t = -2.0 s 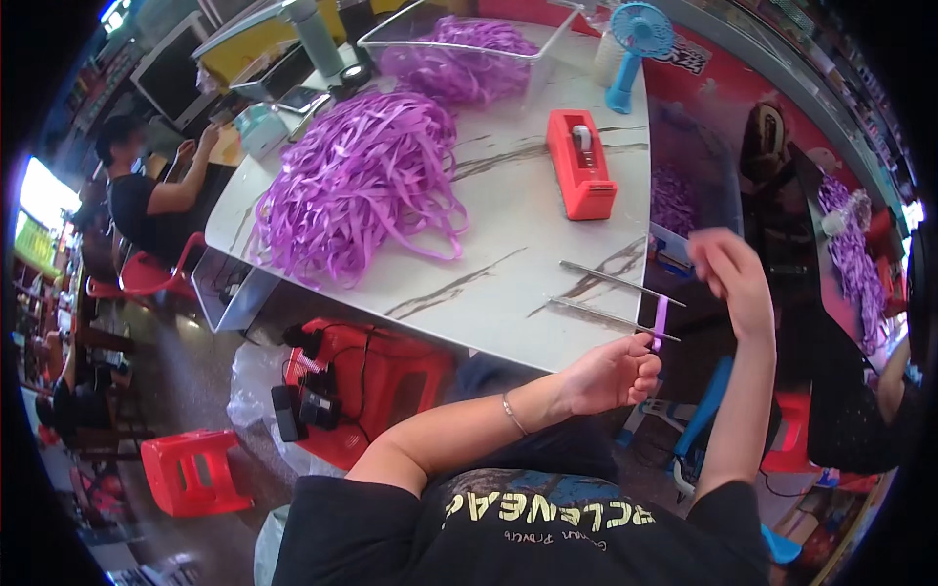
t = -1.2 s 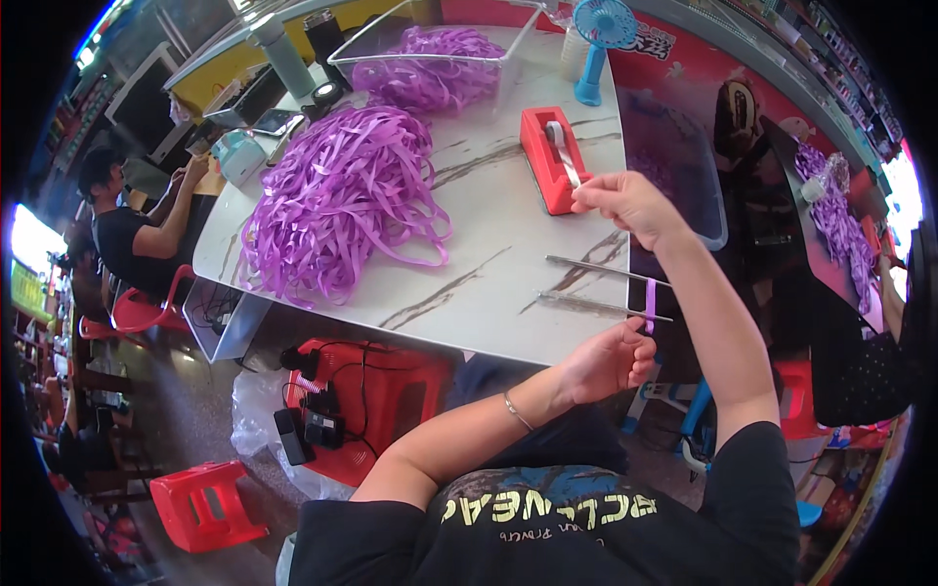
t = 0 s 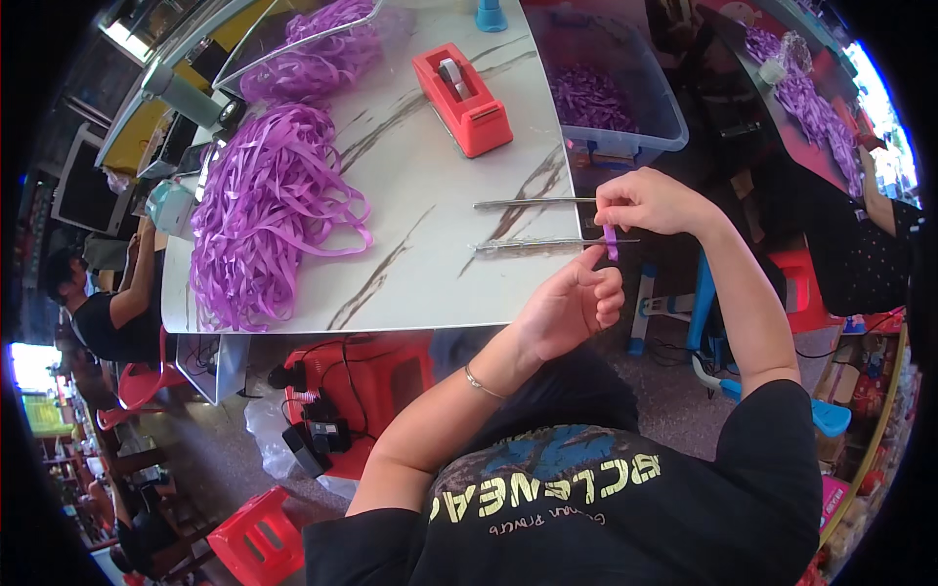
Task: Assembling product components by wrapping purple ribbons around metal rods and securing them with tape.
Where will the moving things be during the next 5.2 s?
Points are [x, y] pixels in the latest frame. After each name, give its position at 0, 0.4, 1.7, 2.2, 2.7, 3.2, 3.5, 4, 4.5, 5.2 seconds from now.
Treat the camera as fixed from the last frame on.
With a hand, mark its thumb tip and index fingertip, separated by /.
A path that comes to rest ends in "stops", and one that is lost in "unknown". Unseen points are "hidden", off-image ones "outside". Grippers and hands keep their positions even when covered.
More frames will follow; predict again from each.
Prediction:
purple ribbon loop: [610, 240] [608, 230] [607, 229] [604, 229] [605, 228] [608, 228] [606, 230] [603, 230] [600, 230] [681, 289]
right hand: [601, 220]/[614, 223] [609, 220]/[626, 218] [617, 216]/[611, 231] [601, 225]/[592, 234] [593, 220]/[580, 235] [606, 216]/[627, 229] [610, 219]/[610, 233] [594, 223]/[582, 225] [608, 201]/[579, 211] [679, 281]/[668, 273]

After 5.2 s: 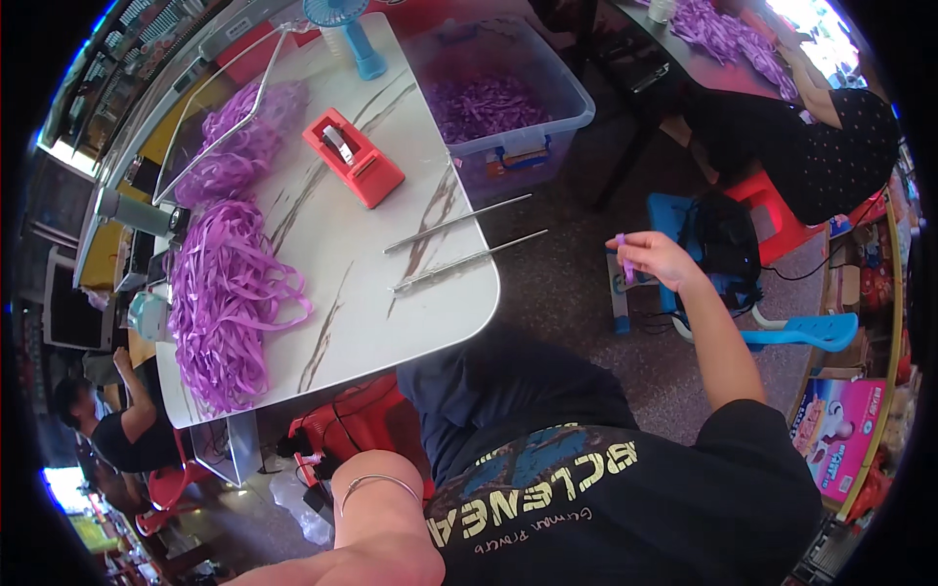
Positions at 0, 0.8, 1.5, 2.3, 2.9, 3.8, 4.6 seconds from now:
purple ribbon loop: [626, 258] [559, 102] hidden hidden hidden hidden hidden
small bunch of purple ribbons: hidden hidden hidden [188, 305] [201, 265] [285, 239] [273, 212]
right hand: [620, 251]/[609, 247] [556, 118]/[554, 102] [430, 321]/[422, 316] [427, 319]/[421, 312] [428, 317]/[423, 312] [427, 317]/[422, 312] [431, 307]/[426, 302]

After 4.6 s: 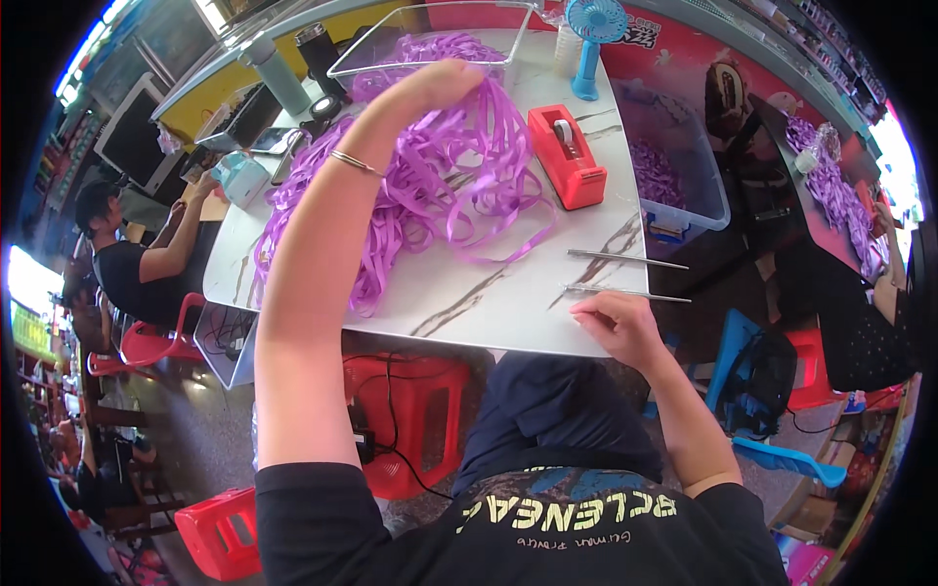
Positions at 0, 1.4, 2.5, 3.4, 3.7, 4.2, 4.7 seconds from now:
purple ribbon loop: hidden hidden hidden [493, 357] [558, 330] [714, 291] [708, 350]
small bunch of purple ribbons: [472, 158] [496, 208] stops
left hand: [478, 79]/[473, 90] [456, 180]/[448, 148] [541, 379]/[539, 368] [377, 345]/[383, 343] [377, 316]/[383, 317] [666, 363]/[675, 282] [714, 334]/[719, 290]
right hand: [582, 317]/[580, 311] [577, 323]/[578, 319] [577, 336]/[561, 300] [591, 378]/[592, 369] [682, 333]/[668, 333] [718, 319]/[716, 281] [742, 335]/[743, 304]

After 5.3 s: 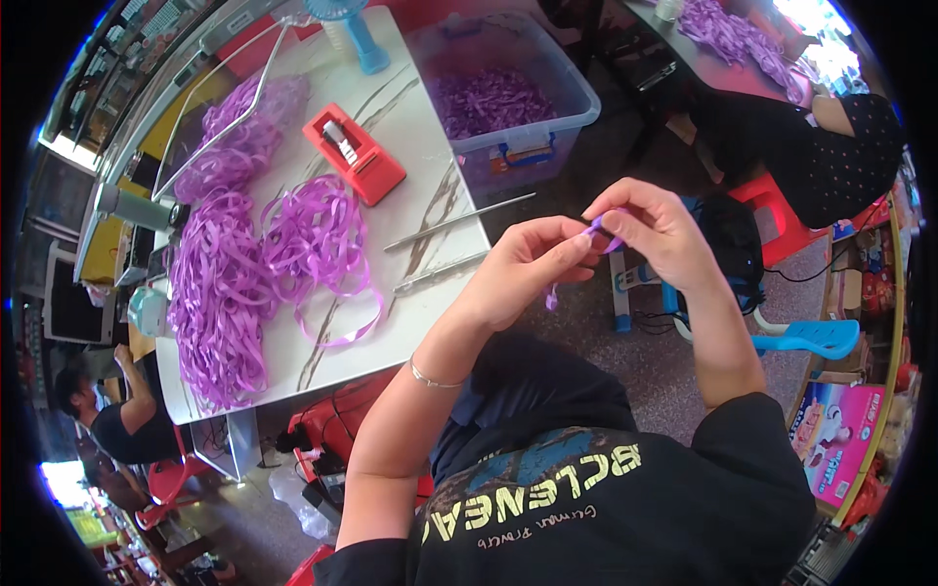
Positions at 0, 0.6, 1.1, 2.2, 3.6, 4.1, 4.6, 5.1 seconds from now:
purple ribbon loop: [592, 243] [591, 204] [546, 253] [542, 283] [606, 261] [585, 288] [585, 304] [577, 269]
left hand: [582, 239]/[599, 246] [577, 219]/[592, 223] [495, 182]/[523, 189] [480, 154]/[496, 169] [511, 265]/[512, 260] [542, 278]/[563, 263] [542, 289]/[561, 266] [554, 281]/[561, 275]
right hand: [602, 219]/[592, 218] [586, 238]/[568, 236] [586, 330]/[580, 338] [600, 405]/[602, 400] [672, 277]/[705, 236] [627, 326]/[621, 304] [595, 272]/[583, 294] [590, 271]/[585, 279]

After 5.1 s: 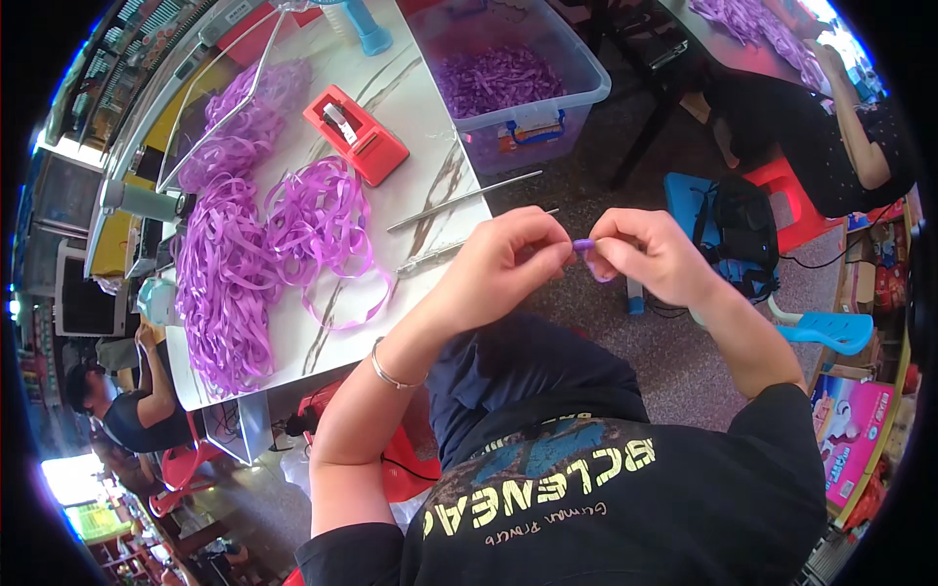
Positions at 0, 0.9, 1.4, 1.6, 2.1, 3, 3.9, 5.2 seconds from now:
purple ribbon loop: [585, 249] [536, 178] [523, 192] [527, 214] [545, 286] [574, 318] [524, 187] [525, 197]
left hand: [561, 261]/[569, 255] [502, 163]/[500, 162] [512, 174]/[503, 171] [514, 175]/[502, 173] [509, 173]/[502, 172] [507, 166]/[490, 179] [504, 177]/[506, 180] [502, 166]/[493, 173]
right hand: [599, 251]/[594, 259] [553, 184]/[543, 189] [530, 201]/[523, 202] [531, 213]/[522, 218] [587, 392]/[583, 387] [636, 470]/[616, 450] [488, 118]/[487, 133] [506, 151]/[503, 166]

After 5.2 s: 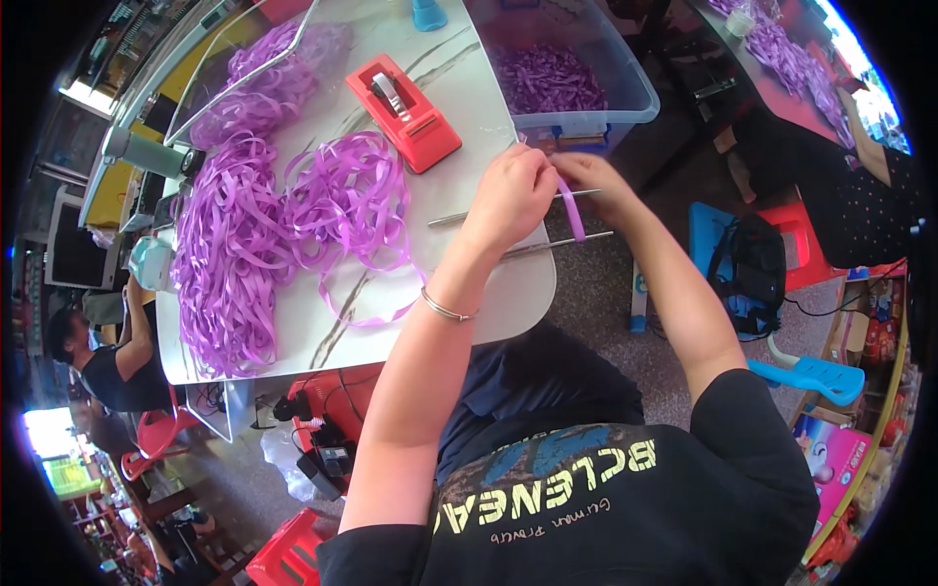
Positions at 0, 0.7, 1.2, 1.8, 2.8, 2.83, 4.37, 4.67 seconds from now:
purple ribbon loop: [570, 209] [571, 217] [571, 219] [572, 226] [578, 230] [577, 229] hidden [580, 249]
left hand: [557, 175]/[544, 180] [573, 211]/[555, 192] [573, 223]/[555, 194] [575, 209]/[558, 174] [567, 259]/[581, 260] [569, 262]/[581, 260] unknown
right hand: [555, 157]/[548, 172] [584, 249]/[579, 253] [578, 254]/[569, 258] [578, 255]/[571, 263] [629, 207]/[616, 220] [630, 189]/[615, 201] [431, 142]/[448, 143] [440, 137]/[460, 129]

